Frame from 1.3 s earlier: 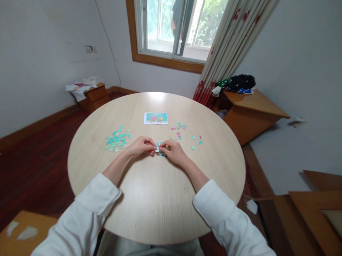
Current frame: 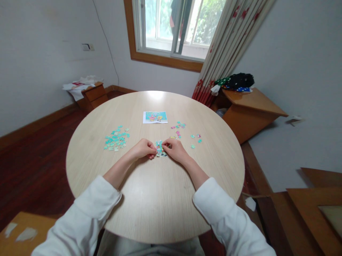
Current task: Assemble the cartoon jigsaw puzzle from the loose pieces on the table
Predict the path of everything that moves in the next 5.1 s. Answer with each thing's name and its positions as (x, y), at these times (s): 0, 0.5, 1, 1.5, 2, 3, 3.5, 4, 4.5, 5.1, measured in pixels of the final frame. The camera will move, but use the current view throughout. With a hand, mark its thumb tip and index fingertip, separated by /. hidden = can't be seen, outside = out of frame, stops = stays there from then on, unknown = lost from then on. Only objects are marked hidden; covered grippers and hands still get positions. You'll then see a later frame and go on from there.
left hand: (158, 154)/(156, 154) (158, 154)/(156, 154) (158, 154)/(156, 154) (157, 154)/(156, 154) (157, 154)/(156, 154) (158, 147)/(154, 148) (153, 137)/(149, 142) (150, 135)/(146, 140) stops
right hand: (163, 147)/(161, 147) (163, 148)/(161, 148) (164, 148)/(161, 148) (164, 148)/(161, 148) (164, 148)/(161, 148) (164, 147)/(161, 147) (170, 142)/(167, 142) (197, 133)/(193, 132) (193, 137)/(194, 136) (193, 137)/(194, 137)

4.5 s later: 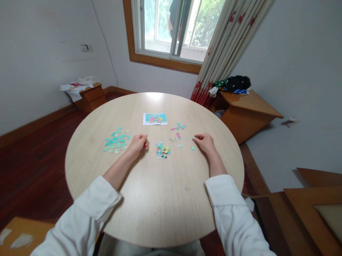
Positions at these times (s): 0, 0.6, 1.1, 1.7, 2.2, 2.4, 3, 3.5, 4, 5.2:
teal patterned puzzle piece: (192, 138) (192, 138) (191, 138) (189, 138) (186, 136) (185, 135) (182, 136) (183, 139) hidden hidden
pale grey-blue puzzle piece: (180, 146) (180, 146) (180, 146) (180, 146) (180, 146) (180, 146) (180, 146) (180, 146) (179, 147) (178, 138)
left hand: (149, 135)/(144, 141) (149, 135)/(144, 141) (151, 135)/(147, 141) (154, 137)/(151, 141) (152, 138)/(151, 141) (153, 138)/(151, 141) (155, 138)/(152, 141) (155, 138)/(151, 141) (155, 138)/(151, 141) (153, 151)/(157, 155)
right hand: (193, 138)/(194, 137) (193, 139)/(194, 138) (191, 139)/(191, 137) (190, 137)/(189, 137) (186, 134)/(188, 135) (184, 134)/(186, 132) (181, 135)/(184, 136) (185, 141)/(185, 142) (179, 148)/(180, 147) (179, 137)/(177, 135)

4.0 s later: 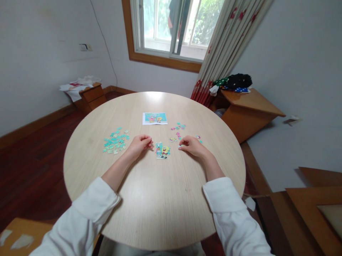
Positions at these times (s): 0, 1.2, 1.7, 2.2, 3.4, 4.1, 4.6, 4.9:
partly assembled cartoon puzzle section: (162, 151) (163, 151) (166, 156) stops
pale grey-blue puzzle piece: (180, 146) (178, 138) (176, 139) (166, 143) (163, 146) stops
left hand: (154, 138)/(151, 141) (152, 152)/(157, 155) (155, 155)/(158, 161) (157, 157)/(157, 163) stops
right hand: (179, 148)/(180, 147) (179, 137)/(177, 135) (176, 138)/(176, 137) (167, 142)/(166, 141) (165, 145)/(163, 145) stops

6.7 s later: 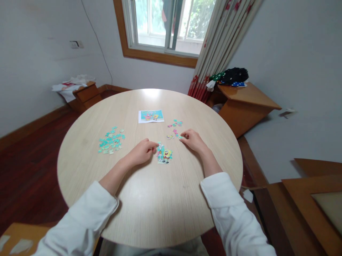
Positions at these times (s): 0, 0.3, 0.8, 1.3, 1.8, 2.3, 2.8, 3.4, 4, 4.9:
teal patterned puzzle piece: (180, 138) (180, 138) (180, 137) (179, 136) (180, 129) (181, 128) (178, 131) (171, 134) (161, 142) (160, 142)
left hand: (148, 152)/(155, 155) (149, 152)/(153, 156) (151, 153)/(161, 152) (152, 153)/(162, 151) (152, 153)/(162, 151) (152, 153)/(161, 151) (152, 153)/(161, 151) (151, 151)/(160, 154) stops
right hand: (181, 139)/(180, 137) (181, 139)/(181, 138) (180, 139)/(180, 138) (180, 137)/(179, 137) (179, 129)/(179, 128) (180, 128)/(180, 127) (178, 129)/(179, 127) (170, 135)/(171, 132) (162, 142)/(161, 142) (162, 142)/(160, 143)

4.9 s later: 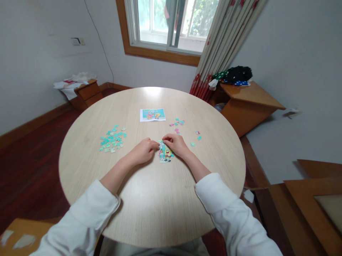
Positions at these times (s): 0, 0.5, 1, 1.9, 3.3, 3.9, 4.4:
right hand: (163, 142)/(162, 142) (163, 142)/(161, 143) (164, 142)/(162, 141) (165, 140)/(163, 141) (176, 137)/(171, 138) (185, 134)/(181, 134) (193, 133)/(189, 134)

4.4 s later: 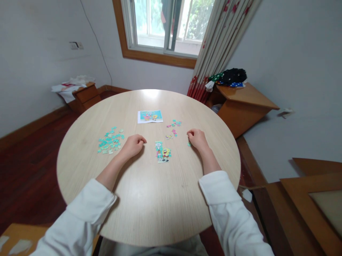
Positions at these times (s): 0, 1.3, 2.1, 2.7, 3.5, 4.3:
mint green puzzle piece: (189, 144) (189, 144) (185, 143) (184, 142) (168, 142) (160, 145)
left hand: (140, 142)/(146, 144) (135, 141)/(140, 143) (135, 141)/(141, 143) (136, 141)/(141, 143) (151, 143)/(152, 142) (156, 146)/(157, 147)
right hand: (190, 134)/(186, 134) (188, 146)/(190, 143) (186, 144)/(184, 144) (184, 144)/(184, 143) (168, 143)/(169, 141) (161, 146)/(160, 144)

